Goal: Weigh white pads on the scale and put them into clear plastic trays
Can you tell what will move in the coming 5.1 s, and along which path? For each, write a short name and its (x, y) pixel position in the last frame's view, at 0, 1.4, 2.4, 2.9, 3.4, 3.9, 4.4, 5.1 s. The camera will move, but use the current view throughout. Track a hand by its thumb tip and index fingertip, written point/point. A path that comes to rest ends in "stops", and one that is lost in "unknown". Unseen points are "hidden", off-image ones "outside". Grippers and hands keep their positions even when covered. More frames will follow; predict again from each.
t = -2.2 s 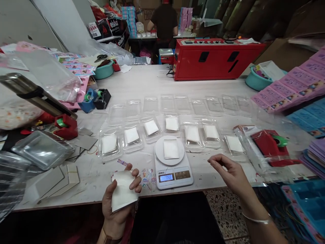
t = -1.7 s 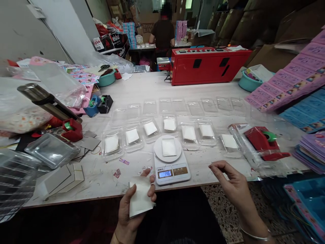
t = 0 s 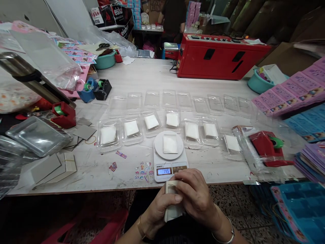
thick stack of white pads: (172, 202) (159, 177) (113, 183) (121, 193) (164, 195) (168, 196) (168, 192) (154, 184)
left hand: (181, 199)/(184, 183) (157, 163)/(167, 158) (105, 179)/(125, 152) (115, 189)/(132, 162) (170, 193)/(176, 187) (175, 196)/(178, 183) (170, 184)/(176, 187) (149, 167)/(165, 164)
right hand: (181, 188)/(174, 189) (171, 138)/(169, 135) (212, 148)/(209, 149) (211, 165)/(209, 166) (176, 181)/(168, 174) (174, 178)/(171, 181) (177, 179)/(174, 183) (175, 134)/(176, 137)

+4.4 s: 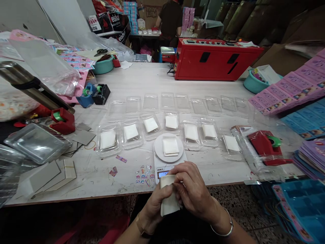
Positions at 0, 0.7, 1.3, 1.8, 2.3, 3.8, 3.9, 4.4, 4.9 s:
thick stack of white pads: (169, 196) (155, 188) (161, 164) (107, 187) (107, 192) (166, 185) (167, 186) (163, 182) (150, 166)
left hand: (171, 187)/(177, 190) (150, 171)/(165, 167) (157, 149)/(171, 149) (91, 182)/(119, 155) (95, 188)/(118, 158) (165, 164)/(174, 164) (164, 164)/(174, 164) (158, 162)/(170, 162) (151, 153)/(163, 148)
right hand: (178, 181)/(175, 187) (175, 137)/(176, 140) (170, 135)/(169, 135) (207, 140)/(207, 141) (213, 148)/(213, 149) (169, 195)/(174, 198) (170, 193)/(176, 198) (186, 147)/(189, 153) (171, 146)/(173, 151)

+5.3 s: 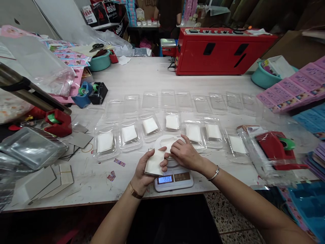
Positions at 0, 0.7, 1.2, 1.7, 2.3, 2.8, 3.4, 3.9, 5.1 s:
thick stack of white pads: (155, 163) (116, 182) (122, 185) (144, 170) (139, 171) (139, 173) (144, 173) stops
left hand: (156, 150)/(166, 149) (113, 176)/(132, 153) (120, 178)/(142, 156) (142, 161)/(159, 151) (138, 163)/(150, 151) (139, 164)/(151, 152) (143, 165)/(154, 151) (143, 164)/(155, 153) (144, 162)/(155, 151)
right hand: (170, 152)/(173, 154) (203, 149)/(202, 152) (193, 148)/(192, 148) (170, 151)/(173, 151) (163, 149)/(168, 151) (166, 146)/(169, 152) (163, 148)/(168, 150) (165, 148)/(167, 150) (166, 146)/(168, 151)

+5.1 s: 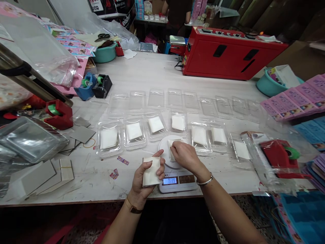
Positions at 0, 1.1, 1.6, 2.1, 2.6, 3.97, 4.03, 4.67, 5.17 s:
thick stack of white pads: (151, 171) (157, 180) (135, 182) (165, 181) (173, 176) hidden hidden hidden (178, 176)
small stack of white pads: (173, 150) (173, 150) (173, 150) (173, 150) (177, 148) (207, 110) (207, 110) stops
left hand: (153, 163)/(162, 151) (158, 163)/(163, 154) (131, 173)/(139, 153) (165, 172)/(175, 158) (175, 170)/(179, 154) unknown
right hand: (172, 147)/(174, 152) (166, 182)/(163, 183) (215, 163)/(212, 166) (177, 145)/(175, 139) (174, 148)/(178, 148) (211, 108)/(205, 105) (210, 108)/(204, 105) (210, 108)/(207, 100) (198, 144)/(191, 137)

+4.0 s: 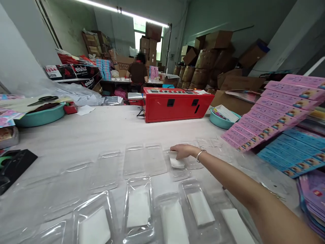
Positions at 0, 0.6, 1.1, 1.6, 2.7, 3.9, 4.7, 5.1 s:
right hand: (179, 160)/(173, 156) (179, 161)/(174, 150) outside unknown

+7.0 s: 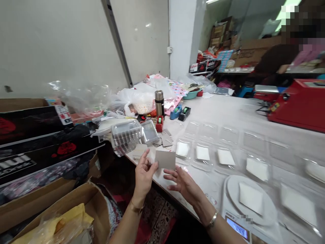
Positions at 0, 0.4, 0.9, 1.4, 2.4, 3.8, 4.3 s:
grey cardboard card: (165, 160) (211, 200) (217, 214) (200, 214) (248, 226) (220, 207) (163, 165)
thin white sheet: hidden (195, 181) (225, 207) (278, 229) (253, 196) stops
left hand: (157, 162)/(148, 150) (200, 189)/(190, 163) (211, 208)/(205, 191) (200, 205)/(202, 193) (255, 215)/(248, 200) (219, 198)/(212, 179) (159, 163)/(156, 158)
right hand: (179, 167)/(168, 166) (222, 191)/(200, 185) (231, 216)/(223, 212) (281, 233)/(284, 233) (256, 192)/(245, 185) (269, 232)/(257, 217) (190, 243)/(186, 240)

